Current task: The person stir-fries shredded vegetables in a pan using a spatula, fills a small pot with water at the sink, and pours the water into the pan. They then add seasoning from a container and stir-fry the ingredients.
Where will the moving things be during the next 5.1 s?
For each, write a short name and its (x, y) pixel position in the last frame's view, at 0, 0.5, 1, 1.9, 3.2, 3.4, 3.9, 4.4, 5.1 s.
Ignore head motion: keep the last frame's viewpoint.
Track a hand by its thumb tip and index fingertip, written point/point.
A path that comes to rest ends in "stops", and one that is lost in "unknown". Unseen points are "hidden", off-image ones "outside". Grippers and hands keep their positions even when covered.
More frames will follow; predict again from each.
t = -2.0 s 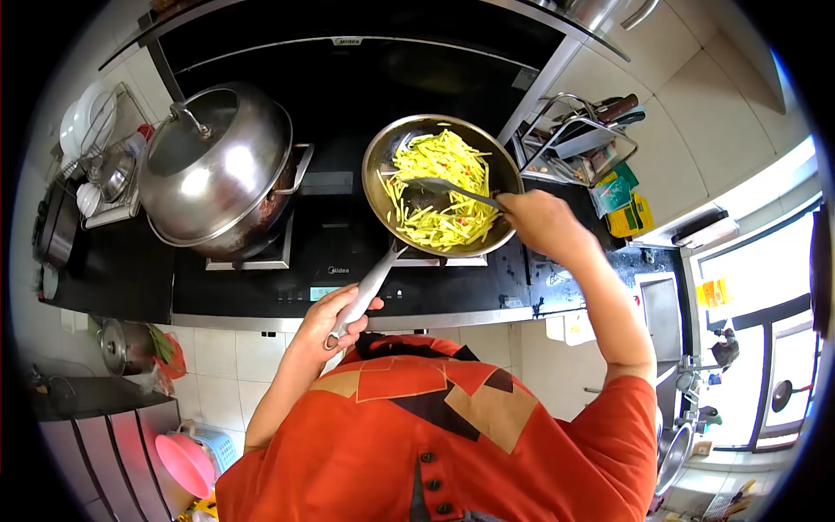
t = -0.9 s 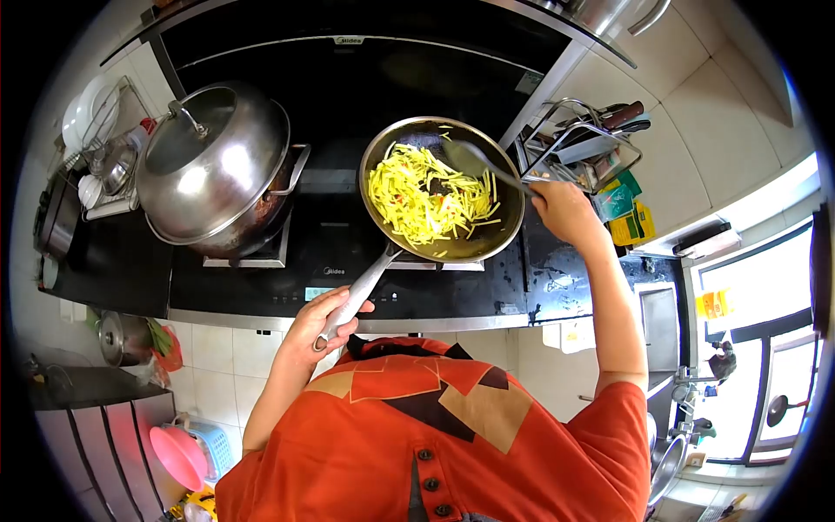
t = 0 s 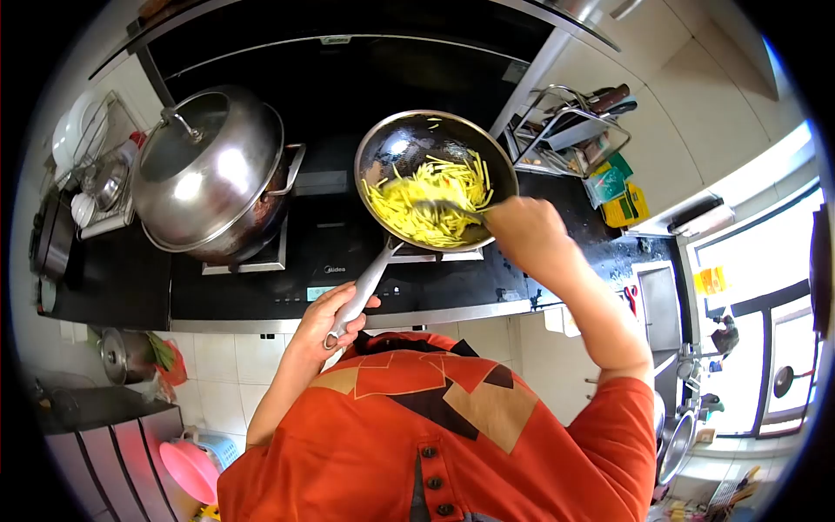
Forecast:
gray spatula: (453, 207) (446, 205) (448, 155) (433, 180) (488, 176) (466, 170) (424, 174) (459, 187) (481, 154)
right hand: (506, 228)/(507, 233) (486, 233)/(487, 225) (491, 193)/(487, 190) (476, 213)/(469, 204) (515, 193)/(512, 200) (516, 194)/(510, 180) (474, 197)/(468, 195) (513, 218)/(511, 219) (520, 190)/(518, 188)

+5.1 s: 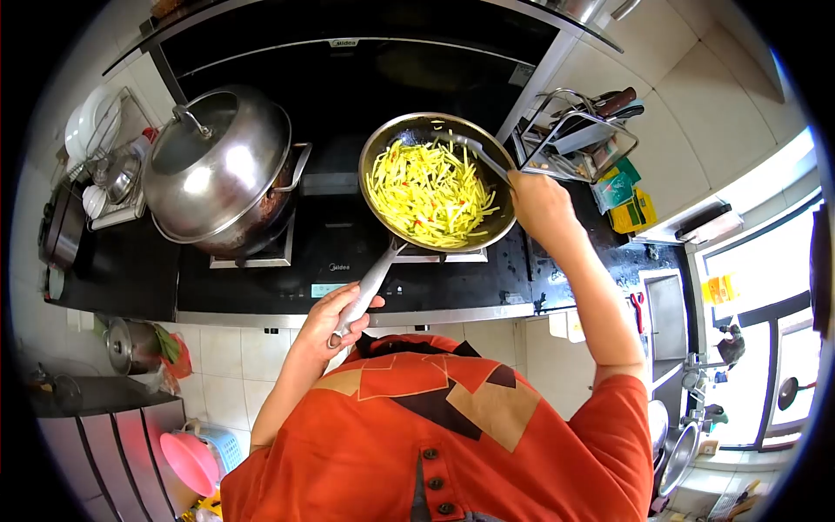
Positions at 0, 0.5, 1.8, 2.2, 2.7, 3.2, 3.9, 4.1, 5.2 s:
gray spatula: (483, 155) (419, 151) (475, 210) (476, 196) (435, 176) (480, 187) (447, 198) (467, 236) (470, 240)
left hand: (353, 288)/(369, 288) (355, 288)/(370, 287) (354, 287)/(371, 284) (355, 287)/(372, 282) (356, 288)/(373, 283) (355, 287)/(372, 284) (352, 285)/(370, 281) (352, 285)/(370, 280) (384, 310)/(398, 314)
right hand: (522, 191)/(520, 189) (432, 195)/(431, 197) (533, 220)/(517, 209) (528, 218)/(525, 219) (480, 196)/(481, 196) (508, 202)/(507, 212) (504, 218)/(495, 214) (530, 250)/(518, 242) (492, 309)/(502, 296)

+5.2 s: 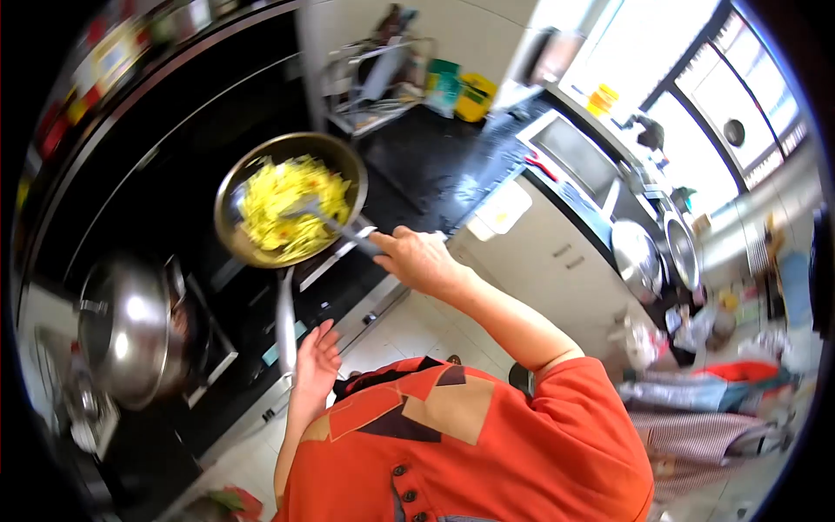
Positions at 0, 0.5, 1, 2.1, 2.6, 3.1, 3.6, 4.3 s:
steel and glass lid with black handle: (637, 260) (637, 260) (634, 257) (535, 151) (542, 156) stops
large steel basin: (681, 251) (681, 251) (681, 251) (681, 251) (681, 254) (681, 278) stops
left hand: (315, 329)/(329, 324) (506, 283)/(505, 284) (571, 234)/(572, 240) (565, 140)/(570, 145) (642, 188)/(641, 194) (682, 194)/(680, 201) (675, 171)/(675, 177) (660, 182)/(656, 197)
right hand: (381, 261)/(382, 244) (597, 258)/(597, 254) (659, 260)/(665, 268) (575, 150)/(577, 152) (662, 227)/(662, 226) (715, 181)/(711, 181) (737, 131)/(733, 126) (681, 210)/(677, 211)

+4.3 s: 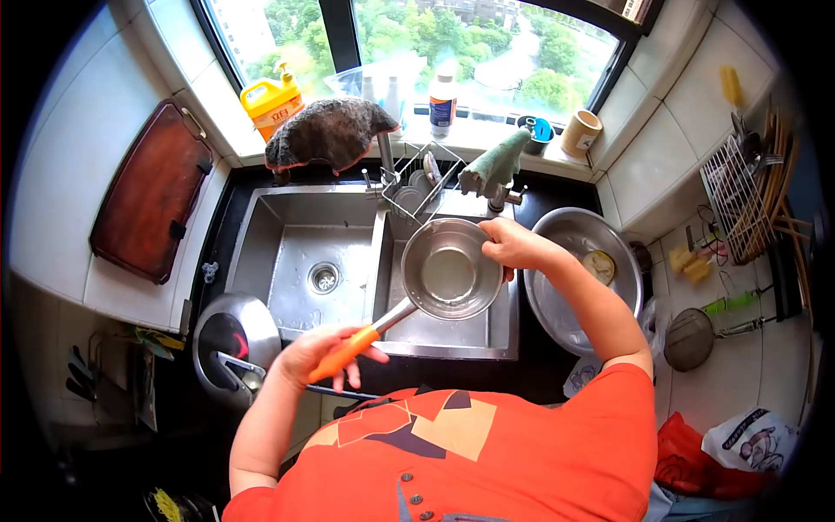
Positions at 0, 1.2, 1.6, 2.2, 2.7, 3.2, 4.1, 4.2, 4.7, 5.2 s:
small steel pot with orange handle: (451, 269) (437, 272) (438, 263) (440, 268) (432, 282) (429, 294) (290, 444) (290, 444) hidden hidden
green cloth: (493, 164) (416, 162) (418, 178) (418, 178) (418, 178) (418, 178) (418, 178) (418, 178) hidden hidden
left hand: (344, 326)/(375, 330) (389, 341)/(399, 342) (399, 326)/(407, 330) (420, 308)/(422, 319) (425, 314)/(428, 329) (422, 344)/(418, 329) (251, 448)/(254, 439) (241, 465)/(242, 456) outside outside
right hand: (488, 247)/(482, 249) (402, 194)/(406, 181) (517, 191)/(518, 190) (491, 240)/(494, 232) (434, 301)/(430, 317) (419, 316)/(428, 315) (236, 453)/(231, 447) (228, 466)/(223, 461) outside outside

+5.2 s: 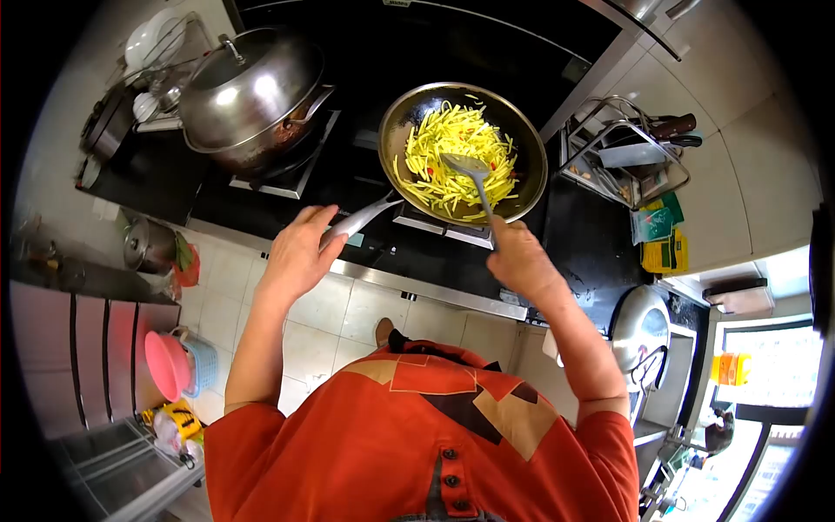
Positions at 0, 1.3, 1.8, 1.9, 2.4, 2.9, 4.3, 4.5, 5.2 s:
gray spatula: (480, 189) (522, 151) (497, 160) (485, 144) (447, 152) (480, 159) (476, 220) stops
left hand: (340, 234)/(332, 205) (362, 255)/(361, 231) (362, 255)/(362, 228) (362, 254)/(363, 225) (363, 254)/(364, 227) (361, 256)/(362, 231) (587, 428)/(611, 409) (606, 457)/(622, 446) (629, 471)/(637, 464)
right hand: (497, 251)/(496, 226) (573, 174)/(574, 172) (523, 179)/(519, 174) (538, 178)/(532, 163) (499, 169)/(489, 164) (524, 184)/(524, 181) (629, 425)/(633, 418) (634, 467)/(632, 467) (638, 502)/(637, 499)

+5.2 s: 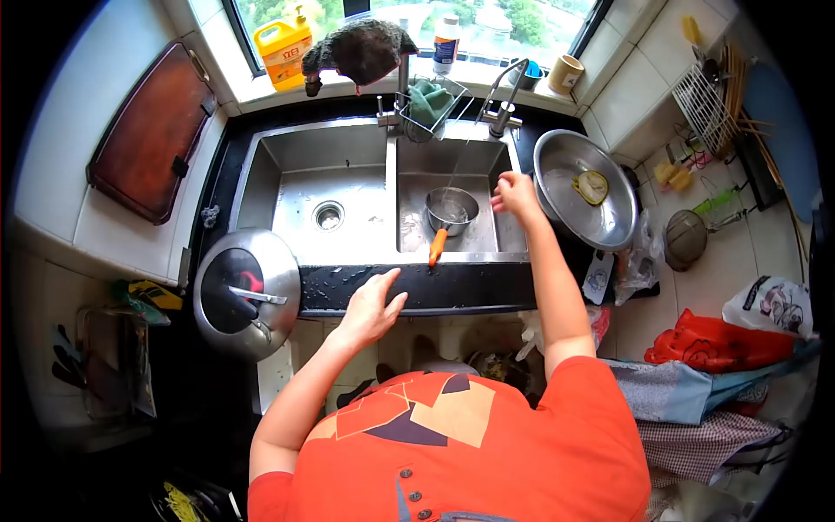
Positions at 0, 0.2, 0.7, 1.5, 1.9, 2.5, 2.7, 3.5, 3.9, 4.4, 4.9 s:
small steel pot with orange handle: (451, 209) (451, 209) (451, 204) (374, 198) (190, 386) outside outside outside (149, 512) outside (151, 490)
left hand: (404, 297)/(397, 270) (429, 261)/(422, 237) (443, 238)/(433, 230) (382, 300)/(368, 278) (310, 521)/(289, 500) outside outside outside outside stops
right hand: (500, 180)/(497, 177) (517, 142)/(526, 132) (515, 123)/(523, 124) (373, 256)/(363, 273) (249, 468)/(241, 466) outside outside outside outside outside outside

